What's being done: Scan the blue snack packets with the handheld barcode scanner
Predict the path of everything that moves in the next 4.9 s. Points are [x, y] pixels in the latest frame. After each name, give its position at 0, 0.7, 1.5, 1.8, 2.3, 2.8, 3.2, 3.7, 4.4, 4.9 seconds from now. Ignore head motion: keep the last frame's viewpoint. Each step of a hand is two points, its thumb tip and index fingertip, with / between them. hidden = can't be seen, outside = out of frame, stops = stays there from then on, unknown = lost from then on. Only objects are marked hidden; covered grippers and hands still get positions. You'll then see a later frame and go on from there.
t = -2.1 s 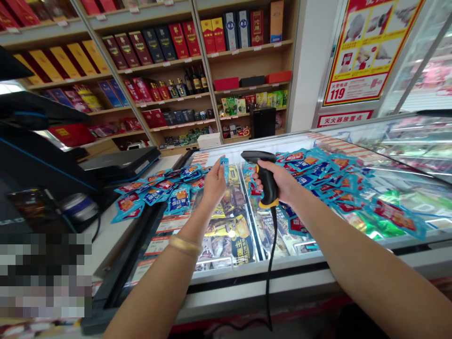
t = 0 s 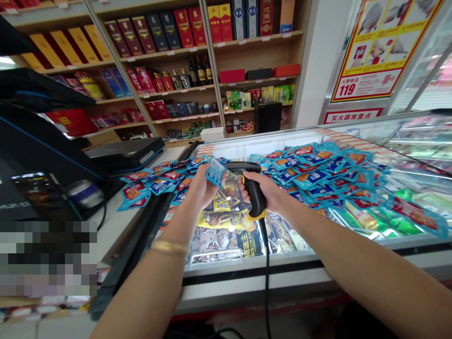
black and yellow barcode scanner: [253, 189] [253, 190] [302, 160] [344, 162] [304, 158] [251, 173] [253, 178] [262, 186] [260, 190] [259, 193]
blue snack packet: [215, 171] [220, 177] [257, 156] [300, 161] hidden hidden hidden hidden hidden hidden
blue snack packet: hidden hidden hidden hidden hidden hidden [198, 160] [201, 165] [210, 169] [211, 170]
left hand: [212, 165]/[218, 165] [216, 169]/[221, 169] [262, 151]/[259, 148] [304, 161]/[299, 160] [247, 156]/[242, 148] [225, 166]/[220, 159] [223, 182]/[222, 172] [214, 171]/[216, 173] [217, 169]/[214, 169] [218, 169]/[217, 169]
right hand: [242, 174]/[242, 181] [240, 173]/[242, 181] [295, 141]/[294, 148] [336, 144]/[333, 149] [296, 138]/[295, 146] [243, 158]/[243, 165] [243, 163]/[243, 170] [252, 171]/[252, 178] [247, 174]/[247, 181] [244, 176]/[247, 185]

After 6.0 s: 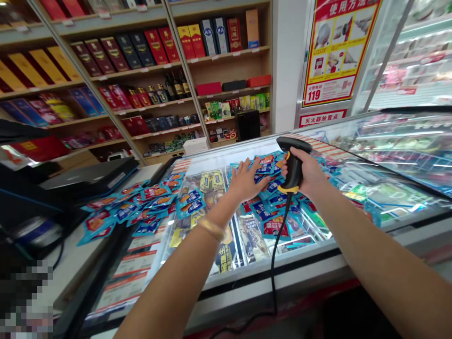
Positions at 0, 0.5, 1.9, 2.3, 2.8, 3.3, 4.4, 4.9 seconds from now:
black and yellow barcode scanner: [294, 165] [228, 185] [224, 210] [224, 211] [228, 201] [301, 162] [230, 197] [229, 203]
blue snack packet: hidden hidden [181, 188] [181, 189] [187, 186] [260, 166] hidden hidden
blue snack packet: [191, 202] [191, 202] [191, 202] [191, 202] [191, 202] [191, 202] [191, 208] [174, 197]
left hand: [268, 178]/[259, 159] [202, 199]/[197, 187] [171, 182]/[183, 188] [173, 179]/[181, 190] [190, 183]/[191, 183] [261, 166]/[262, 158] [203, 215]/[202, 196] [180, 181]/[190, 180]
right hand: [289, 150]/[287, 156] [219, 170]/[219, 177] [210, 195]/[210, 204] [209, 197]/[210, 205] [217, 185]/[217, 193] [295, 146]/[293, 153] [219, 181]/[218, 190] [217, 188]/[216, 198]

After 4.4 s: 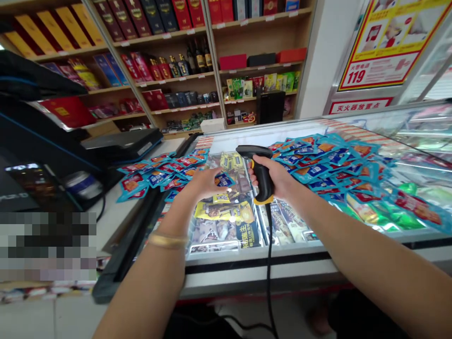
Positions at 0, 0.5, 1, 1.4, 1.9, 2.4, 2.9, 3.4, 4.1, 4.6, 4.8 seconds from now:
black and yellow barcode scanner: [262, 174] [262, 180] [259, 190] [259, 190] [262, 183] [357, 144] [369, 146] [262, 164] [255, 186] stops
blue snack packet: [224, 180] [210, 164] [213, 166] [212, 165] [215, 165] [303, 137] hidden hidden hidden hidden hidden
blue snack packet: hidden hidden hidden hidden hidden hidden hidden hidden [207, 187] [215, 186] [215, 182]
left hand: [228, 190]/[226, 172] [209, 152]/[217, 154] [208, 155]/[215, 155] [209, 154]/[219, 155] [213, 155]/[219, 157] [303, 142]/[297, 130] [313, 151]/[307, 135] [209, 164]/[196, 151] [207, 173]/[209, 169] [216, 178]/[223, 173] [215, 172]/[219, 169]
right hand: [251, 157]/[250, 165] [250, 163]/[249, 173] [242, 174]/[243, 183] [240, 174]/[243, 184] [246, 165]/[247, 175] [350, 122]/[346, 132] [362, 123]/[358, 133] [251, 143]/[250, 153] [241, 169]/[241, 177] stops

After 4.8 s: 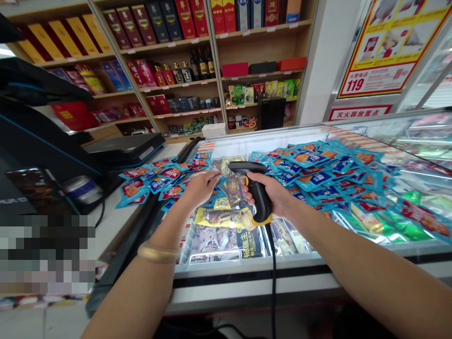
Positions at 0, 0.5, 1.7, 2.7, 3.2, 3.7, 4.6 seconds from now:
black and yellow barcode scanner: [258, 192] [258, 192] [302, 161] [319, 150] [265, 184] [265, 187] [265, 191]
blue snack packet: [217, 187] [214, 169] [261, 155] hidden hidden hidden hidden
blue snack packet: hidden hidden hidden hidden [215, 180] [223, 173] [231, 176]
left hand: [217, 178]/[221, 174] [209, 165]/[214, 172] [251, 156]/[252, 148] [232, 170]/[225, 153] [215, 177]/[215, 173] [224, 175]/[225, 176] [230, 180]/[231, 183]
right hand: [245, 175]/[245, 182] [244, 173]/[245, 182] [295, 138]/[292, 147] [314, 122]/[310, 136] [254, 166]/[254, 174] [253, 170]/[252, 178] [252, 173]/[253, 182]

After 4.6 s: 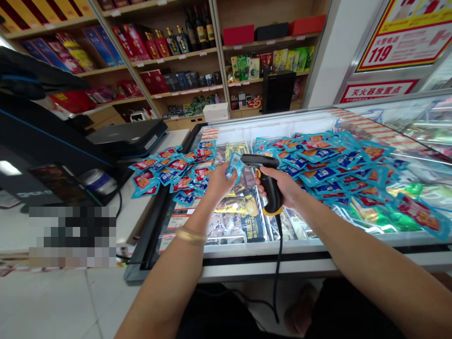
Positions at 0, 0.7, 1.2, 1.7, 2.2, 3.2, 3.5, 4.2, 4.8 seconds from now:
black and yellow barcode scanner: [270, 185] [277, 175] [358, 152] [348, 147] [260, 187] [262, 189] [261, 192] [262, 191] [339, 162]
blue snack packet: [235, 167] [236, 159] [323, 146] hidden hidden hidden hidden hidden hidden
blue snack packet: hidden hidden [217, 184] [217, 184] [220, 185] [211, 168] [219, 169] [227, 174] [279, 145]
left hand: [234, 171]/[235, 173] [234, 165]/[237, 162] [325, 154]/[322, 141] [284, 155]/[281, 134] [222, 197]/[226, 174] [224, 171]/[214, 167] [226, 176]/[225, 169] [232, 179]/[233, 174] [275, 149]/[281, 136]
right hand: [257, 168]/[258, 176] [266, 156]/[267, 166] [359, 131]/[352, 142] [344, 125]/[338, 136] [245, 171]/[248, 179] [250, 172]/[249, 179] [248, 176]/[247, 183] [247, 175]/[249, 184] [336, 141]/[330, 148]

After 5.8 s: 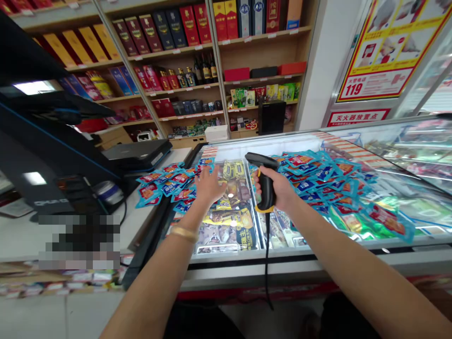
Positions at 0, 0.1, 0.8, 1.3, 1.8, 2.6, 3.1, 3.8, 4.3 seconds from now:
black and yellow barcode scanner: [266, 183] [252, 189] [258, 197] [256, 199] [260, 195] [293, 197] [248, 200] stops
blue snack packet: [213, 191] [213, 189] [216, 183] [223, 185] [224, 183] [267, 215] hidden hidden hidden
blue snack packet: hidden hidden hidden hidden hidden [212, 198] [212, 196] [210, 184] [215, 185]
left hand: [225, 183]/[220, 167] [216, 189]/[213, 178] [215, 177]/[219, 176] [226, 187]/[228, 180] [227, 185]/[229, 177] [260, 199]/[256, 175] [213, 193]/[208, 185] [214, 183]/[215, 182] [222, 190]/[222, 184]
right hand: [258, 167]/[259, 173] [245, 175]/[245, 181] [247, 183]/[248, 189] [245, 186]/[244, 192] [251, 180]/[251, 185] [283, 181]/[281, 187] [237, 184]/[237, 190] [237, 187]/[236, 193] [235, 188]/[235, 195]

